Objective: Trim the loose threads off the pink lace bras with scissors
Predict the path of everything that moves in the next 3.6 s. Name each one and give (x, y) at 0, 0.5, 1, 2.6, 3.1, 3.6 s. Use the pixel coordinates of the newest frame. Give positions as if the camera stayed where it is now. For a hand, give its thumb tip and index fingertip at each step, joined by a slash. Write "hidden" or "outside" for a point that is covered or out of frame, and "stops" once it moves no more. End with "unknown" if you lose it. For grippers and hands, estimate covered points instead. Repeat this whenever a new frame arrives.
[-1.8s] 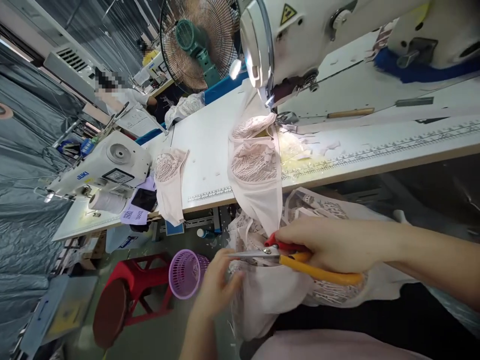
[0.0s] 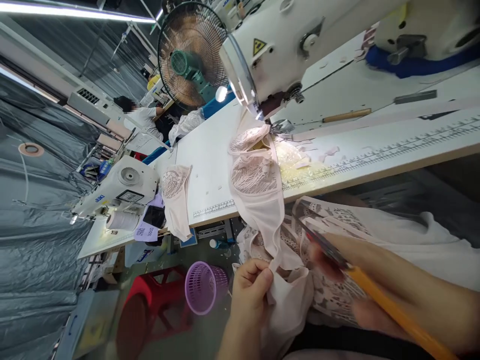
pink lace bra: (289, 300) (286, 303) (285, 305) (333, 304) (311, 314) (313, 333)
left hand: (269, 269)/(271, 276) (274, 269)/(274, 283) (278, 266)/(273, 281) (297, 292)/(307, 286) (283, 293)/(282, 285) (300, 300)/(305, 305)

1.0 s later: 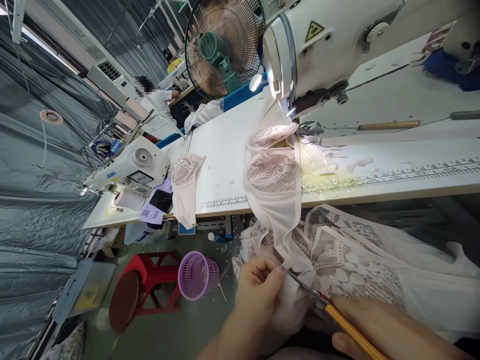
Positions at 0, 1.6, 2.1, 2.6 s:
pink lace bra: (291, 305) (341, 313) (316, 318) (317, 336)
left hand: (290, 266)/(279, 280) (303, 294)/(315, 291) (288, 293)/(287, 285) (308, 303)/(311, 308)

